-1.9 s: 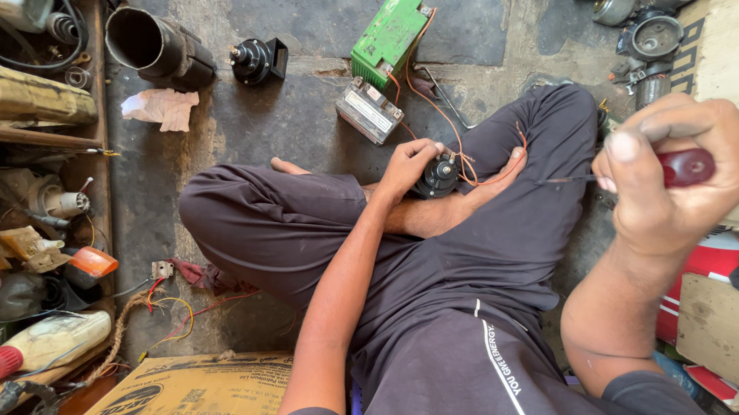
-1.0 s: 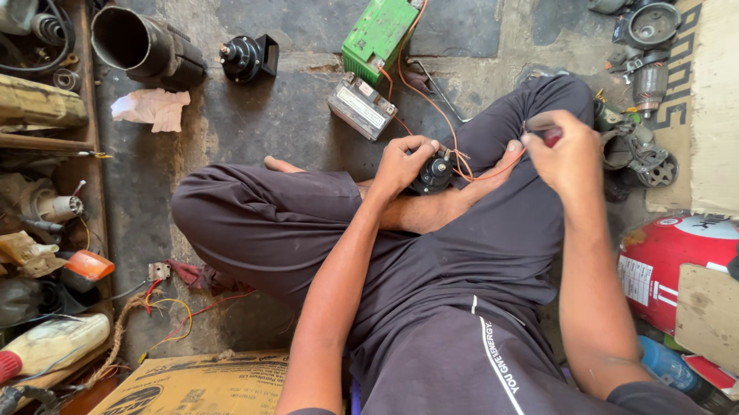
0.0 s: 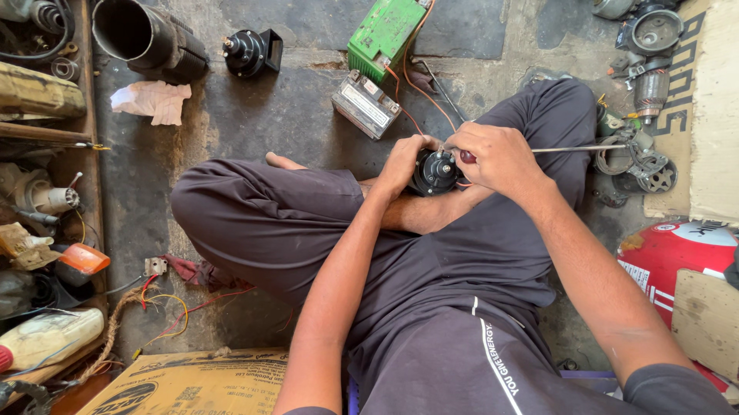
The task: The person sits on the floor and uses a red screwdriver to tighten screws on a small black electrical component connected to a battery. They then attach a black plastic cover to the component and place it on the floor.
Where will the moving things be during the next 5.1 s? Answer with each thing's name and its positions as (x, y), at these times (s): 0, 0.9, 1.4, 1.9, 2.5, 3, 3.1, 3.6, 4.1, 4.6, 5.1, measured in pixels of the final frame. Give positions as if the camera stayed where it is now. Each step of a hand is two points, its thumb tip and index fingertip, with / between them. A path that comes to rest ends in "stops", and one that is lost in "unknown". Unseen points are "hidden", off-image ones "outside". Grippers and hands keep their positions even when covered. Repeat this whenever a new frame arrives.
red-handled screwdriver: (537, 151) (533, 143) (534, 140) (639, 152) (572, 182) (571, 181) (569, 183) (561, 180) (538, 170) (567, 173) (575, 200)
left hand: (422, 138)/(438, 151) (426, 142)/(438, 151) (437, 146)/(441, 152) stops
right hand: (459, 156)/(452, 145) (456, 155)/(451, 151) (457, 151)/(452, 138) (588, 133)/(607, 128) (738, 178)/(677, 187) (738, 178)/(678, 185) (737, 180)/(677, 186) (715, 173)/(660, 181) (713, 164)/(634, 171) (665, 185)/(674, 167) (660, 228)/(605, 195)

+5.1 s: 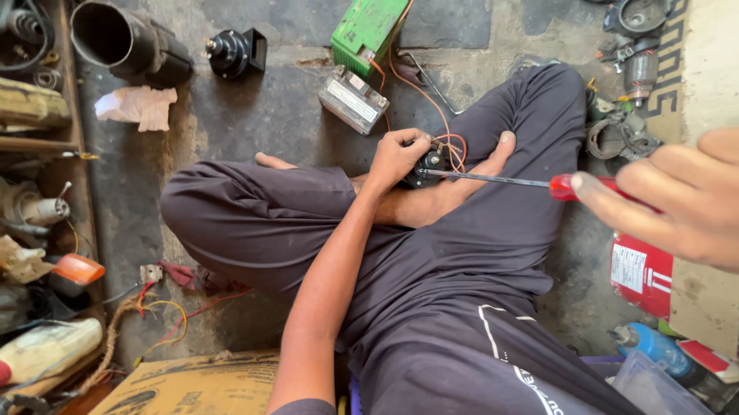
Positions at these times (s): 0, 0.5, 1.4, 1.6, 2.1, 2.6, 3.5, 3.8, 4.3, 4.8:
red-handled screwdriver: (557, 186) (559, 182) (562, 212) (554, 213) (548, 212) (554, 207) (559, 193) (559, 190) stops
right hand: (640, 208)/(585, 179) (623, 207)/(584, 162) (633, 233)/(600, 203) (625, 236)/(592, 201) (610, 233)/(594, 201) (627, 232)/(598, 198) (618, 231)/(588, 199) stops

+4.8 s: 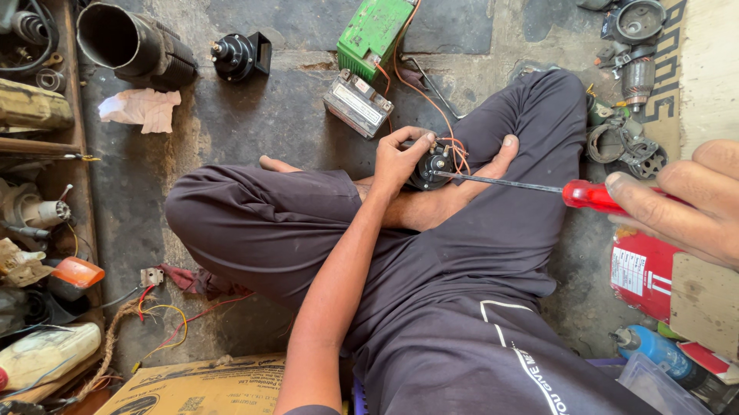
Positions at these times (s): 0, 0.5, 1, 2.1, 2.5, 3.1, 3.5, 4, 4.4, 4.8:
red-handled screwdriver: (568, 193) (565, 200) (563, 196) (529, 212) (540, 207) (540, 204) (558, 265) (565, 250) (566, 248) (569, 242)
right hand: (635, 231)/(604, 199) (639, 226)/(608, 193) (623, 222)/(605, 192) (598, 196)/(556, 221) (617, 221)/(568, 212) (579, 245)/(584, 199) (616, 306)/(599, 249) (624, 295)/(611, 239) (623, 291)/(609, 234) (620, 283)/(618, 232)

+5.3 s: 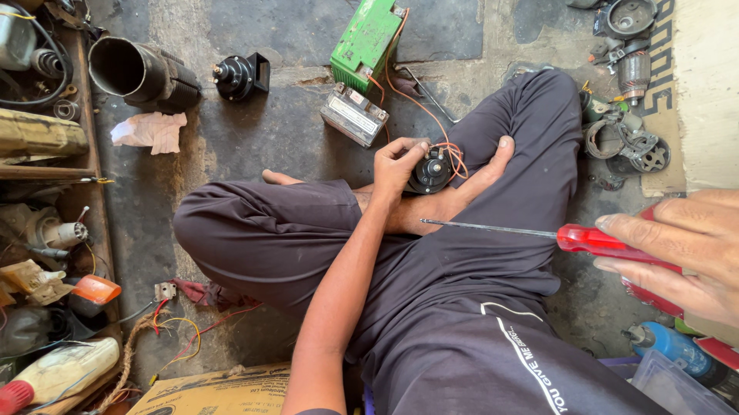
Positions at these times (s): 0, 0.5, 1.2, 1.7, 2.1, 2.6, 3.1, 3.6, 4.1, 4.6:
right hand: (615, 272)/(603, 220) (614, 273)/(604, 223) (603, 271)/(596, 218) (600, 269)/(592, 218) (598, 270)/(589, 219) (597, 269)/(590, 218) (595, 268)/(588, 218) (594, 269)/(585, 220) (591, 271)/(579, 220) (590, 270)/(577, 219)

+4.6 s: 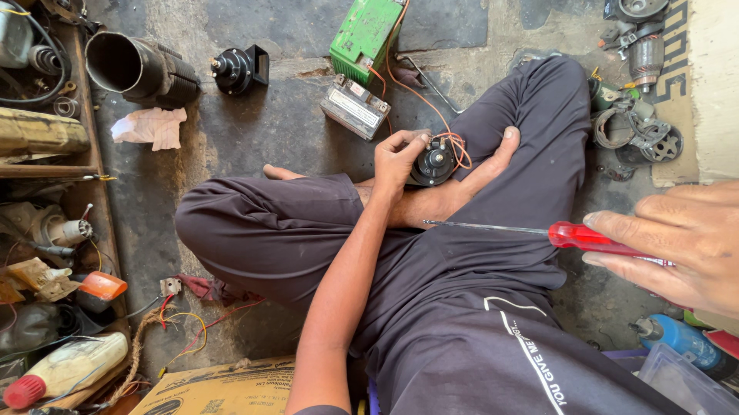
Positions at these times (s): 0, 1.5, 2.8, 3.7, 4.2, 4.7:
red-handled screwdriver: (554, 233) (543, 222) stops
round black horn: (433, 163) (435, 161) (436, 156) (439, 155) (427, 158) (418, 159)
red-orange wire: (458, 165) (458, 165) (461, 152) (464, 151) (467, 142) (467, 142)
left hand: (424, 136)/(426, 139) (426, 134)/(431, 131) (452, 170)/(422, 125) (453, 170)/(424, 124) (442, 170)/(430, 136) (426, 177)/(441, 152)
right hand: (597, 267)/(585, 215) (467, 142)/(469, 117) (435, 130)/(435, 127) (437, 129)/(436, 128) (500, 73)/(512, 49) (452, 152)/(446, 172)

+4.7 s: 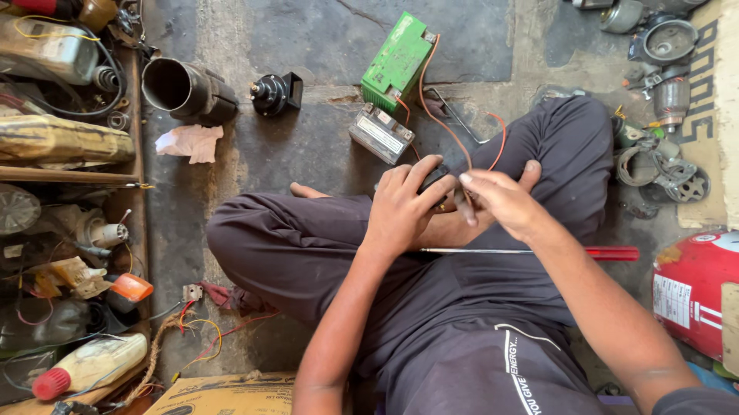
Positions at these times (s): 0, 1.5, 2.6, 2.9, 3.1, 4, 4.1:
round black horn: (430, 181) (424, 160) (404, 187) (410, 178) (417, 182) (424, 190) (424, 190)
pale orange wire: (445, 126) (451, 132) (464, 132) (484, 109) (489, 108) (497, 99) (493, 101)
left hand: (437, 199)/(452, 175) (404, 192)/(405, 145) (374, 199)/(394, 146) (401, 164)/(400, 167) (394, 166)/(400, 164) (394, 164)/(409, 169) (392, 166)/(418, 165)
right hand: (464, 176)/(458, 195) (458, 197)/(452, 195) (449, 210)/(449, 208) (452, 210)/(448, 199) (452, 212)/(449, 205) (466, 199)/(459, 184) (468, 195)/(463, 184)

